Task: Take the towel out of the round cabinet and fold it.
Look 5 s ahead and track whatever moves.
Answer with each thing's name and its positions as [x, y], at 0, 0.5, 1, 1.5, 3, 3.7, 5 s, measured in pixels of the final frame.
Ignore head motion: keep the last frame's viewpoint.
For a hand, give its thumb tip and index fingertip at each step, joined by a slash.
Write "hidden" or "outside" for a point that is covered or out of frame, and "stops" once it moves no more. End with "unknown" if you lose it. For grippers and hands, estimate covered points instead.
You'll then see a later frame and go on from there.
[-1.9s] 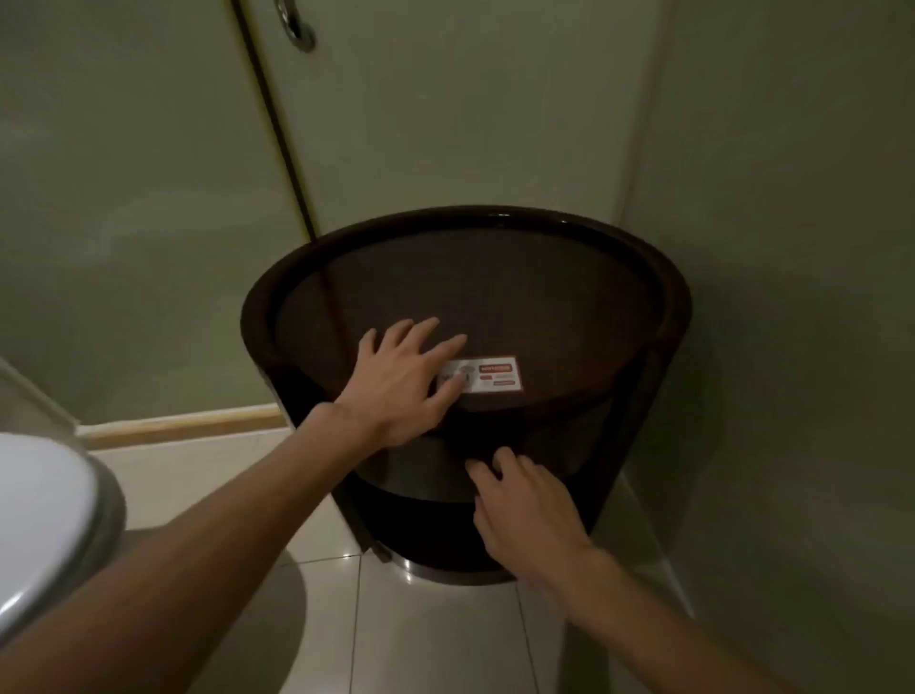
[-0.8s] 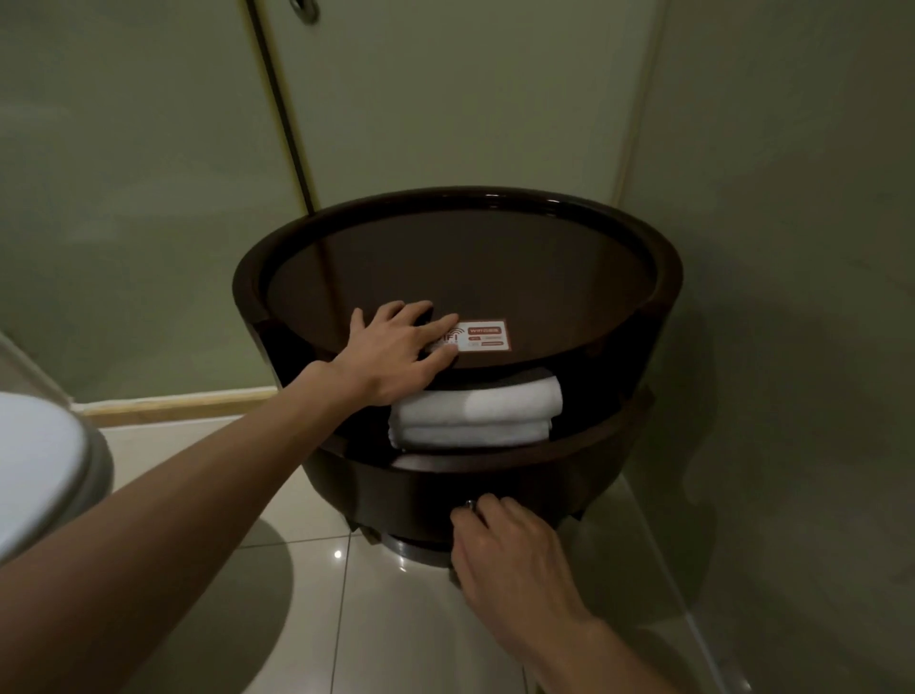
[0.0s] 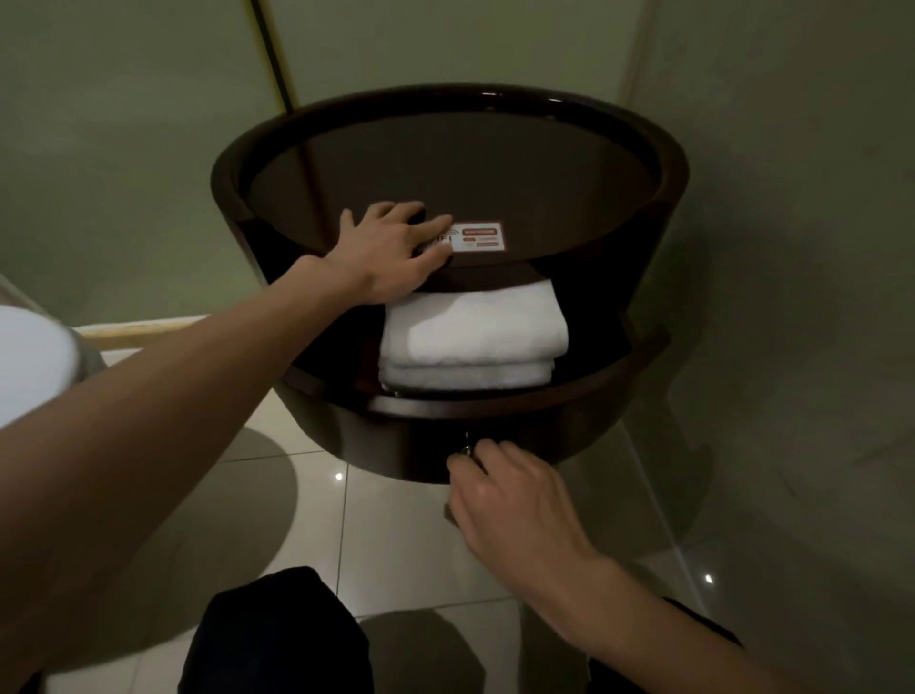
dark wooden curved drawer: [465, 408] [468, 440] [423, 228] stops
white folded towel: [473, 328] [473, 328] [473, 328] [464, 347] [441, 67] [433, 165] [433, 157]
white folded towel: [467, 376] [467, 376] [467, 376] [467, 376] [467, 376] [467, 376] [466, 357]
left hand: [448, 243]/[450, 212] [449, 244]/[449, 213] [453, 247]/[457, 219] [459, 391]/[462, 321] [414, 94]/[420, 27] [434, 210]/[448, 173] [456, 430]/[480, 331]
right hand: [466, 499]/[463, 492] [467, 575]/[467, 554] [455, 395]/[449, 369] [500, 391]/[473, 326] [488, 135]/[483, 71] [456, 215]/[450, 167] [503, 422]/[462, 347]

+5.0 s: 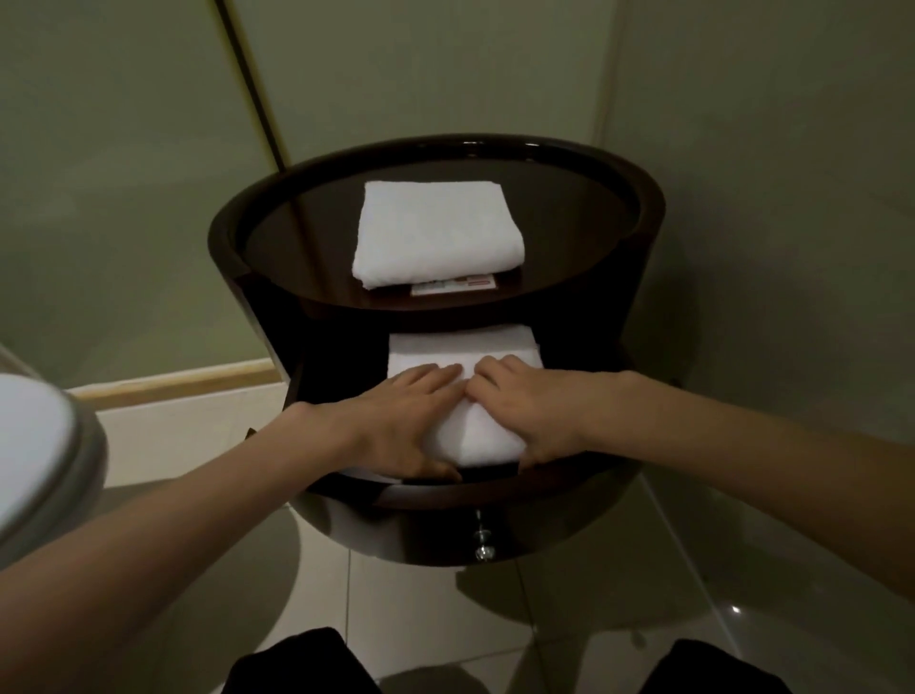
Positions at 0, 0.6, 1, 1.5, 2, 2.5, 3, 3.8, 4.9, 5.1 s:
white folded towel: [466, 396] [489, 320] [471, 258] [427, 9] [421, 190] [419, 173] [434, 194] [436, 214] stops
white folded towel: hidden [438, 304] [438, 304] [438, 304] [438, 304] [438, 304] [438, 304] [448, 394] [455, 240] [478, 131]
left hand: [461, 471]/[479, 369] [446, 361]/[466, 303] [437, 263]/[461, 225] [396, 28]/outside [404, 202]/[414, 144] [442, 218]/[438, 161] [434, 233]/[428, 177] [437, 241]/[434, 192] [429, 216]/[434, 212] [425, 221]/[410, 218]
right hand: [508, 459]/[461, 385] [495, 335]/[482, 311] [478, 291]/[466, 238] [457, 40]/outside [464, 220]/[449, 174] [441, 242]/[432, 166] [473, 290]/[452, 248] [492, 458]/[446, 384] [485, 232]/[465, 230] [515, 121]/[492, 135]

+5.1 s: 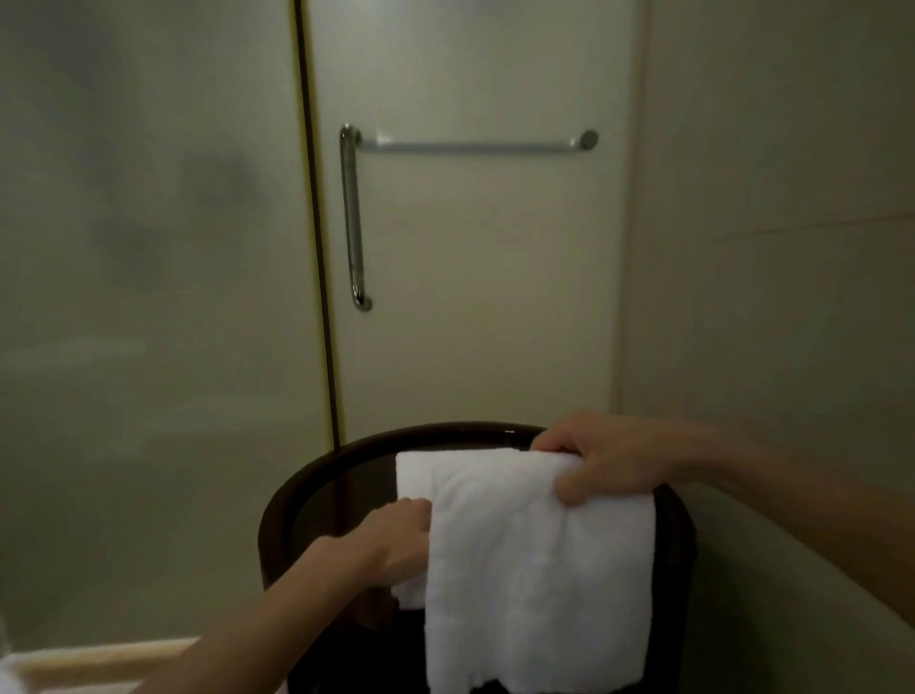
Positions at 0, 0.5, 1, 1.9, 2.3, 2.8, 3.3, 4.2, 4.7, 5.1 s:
white folded towel: [540, 569] [528, 385] [463, 437] [475, 464] [471, 470] [472, 474] [479, 472] stops
left hand: [467, 540]/[451, 525] [480, 520]/[483, 509] [482, 532]/[478, 501] [431, 450]/[433, 462] [441, 472]/[422, 453] [467, 486]/[468, 449] [479, 500]/[482, 456] [489, 519]/[490, 468] stops
right hand: [556, 493]/[534, 491] [557, 332]/[541, 336] [490, 419]/[484, 398] [508, 548]/[474, 474] [504, 523]/[473, 481] [467, 511]/[472, 443] [502, 537]/[497, 477] outside outside outside

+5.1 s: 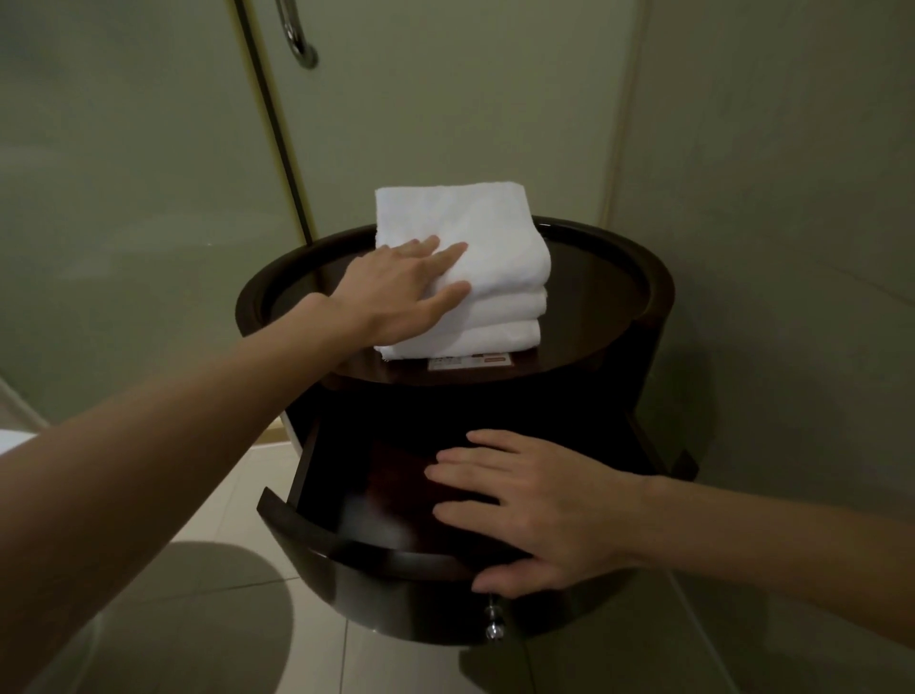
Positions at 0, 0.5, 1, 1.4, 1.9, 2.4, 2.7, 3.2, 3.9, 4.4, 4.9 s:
dark wooden curved drawer: [469, 547] [460, 493] [457, 460] [455, 444] [456, 440] [465, 437] stops
white folded towel: [469, 339] [469, 339] [469, 339] [469, 339] [469, 339] [469, 339] [448, 330] [452, 310] [441, 309] [433, 252] outside
white folded towel: [486, 308] [486, 308] [486, 308] [486, 308] [486, 308] [486, 308] [442, 294] [448, 273] [434, 266] [417, 124] hidden
white folded towel: [462, 239] [462, 239] [462, 239] [462, 239] [462, 239] [454, 234] [454, 232] [450, 220] [440, 220] [428, 133] outside
left hand: [466, 279]/[465, 233] [467, 281]/[467, 235] [468, 278]/[467, 232] [467, 281]/[467, 235] [465, 295]/[465, 229] [433, 363]/[436, 247] [436, 346]/[445, 237] [443, 308]/[443, 227] [413, 320]/[426, 211] [399, 209]/[407, 80] outside
right hand: [470, 566]/[442, 492] [465, 483]/[448, 412] [460, 433]/[441, 374] [453, 406]/[435, 376] [449, 396]/[434, 374] [493, 362]/[454, 265] [497, 345]/[459, 258] [464, 321]/[450, 227] [456, 319]/[455, 232] [450, 204]/[437, 99] outside

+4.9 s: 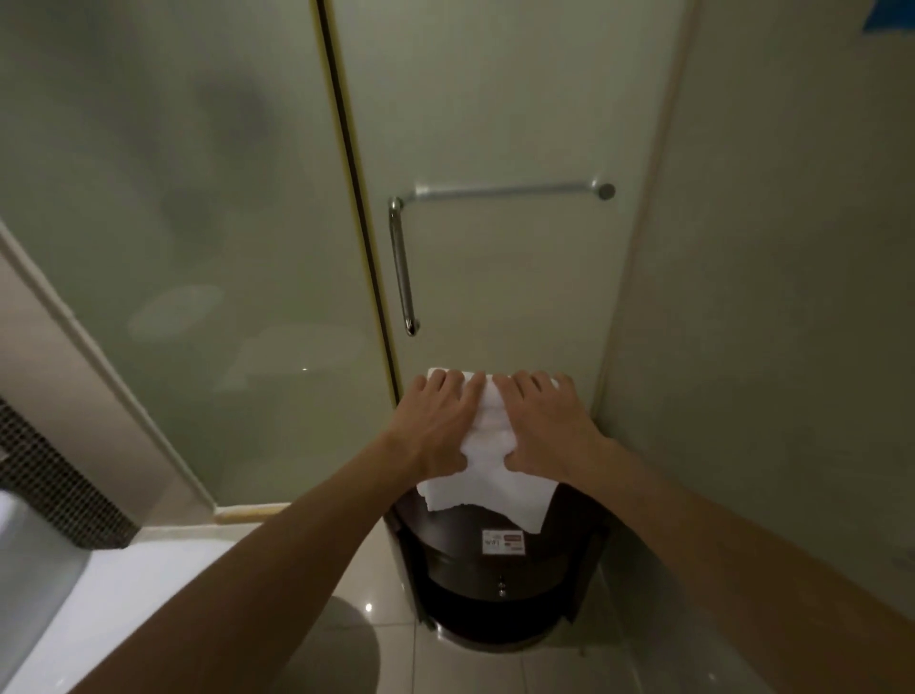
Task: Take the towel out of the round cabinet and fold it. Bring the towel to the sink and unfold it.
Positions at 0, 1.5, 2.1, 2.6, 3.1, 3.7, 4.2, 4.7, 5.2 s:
white folded towel: [488, 484] [272, 355] [104, 551] outside outside hidden hidden hidden hidden
white folded towel: [488, 426] [244, 342] [7, 551] outside outside hidden hidden hidden hidden
white folded towel: [488, 393] [228, 323] outside outside outside hidden hidden hidden hidden
left hand: [468, 450]/[481, 362] [246, 383]/[210, 321] [55, 586]/outside outside outside unknown
right hand: [503, 450]/[499, 374] [280, 363]/[233, 325] [95, 544]/outside outside outside unknown

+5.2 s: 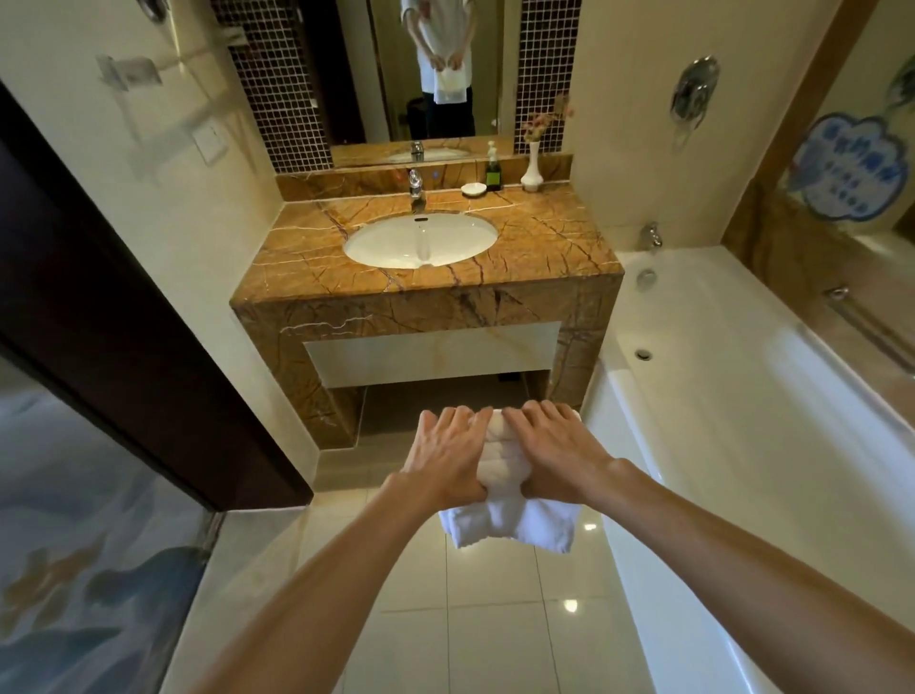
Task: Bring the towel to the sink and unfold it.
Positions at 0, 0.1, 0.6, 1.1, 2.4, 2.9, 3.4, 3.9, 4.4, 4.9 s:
white folded towel: [505, 515] [504, 489] [525, 378] [512, 308] [542, 183] [552, 172] [548, 167] [541, 209] stops
white folded towel: [500, 451] [500, 431] [522, 337] [508, 276] [542, 160] [552, 153] [549, 159] [541, 205] stops
white folded towel: [497, 425] [497, 407] [519, 323] [506, 267] [540, 157] [550, 150] [550, 149] [544, 190] stops
left hand: [493, 478]/[492, 407] [494, 457]/[491, 389] [518, 356]/[515, 305] [505, 295]/[500, 251] [534, 181]/[534, 149] [546, 174]/[544, 139] [538, 181]/[539, 148] [528, 225]/[533, 197] [540, 186]/[537, 184] [537, 186]/[535, 178]
right hand: [508, 481]/[500, 410] [507, 458]/[502, 390] [532, 368]/[524, 317] [518, 305]/[509, 262] [547, 182]/[540, 151] [557, 174]/[552, 146] [555, 182]/[555, 151] [553, 223]/[549, 193] [545, 197]/[549, 196] [543, 185]/[547, 194]

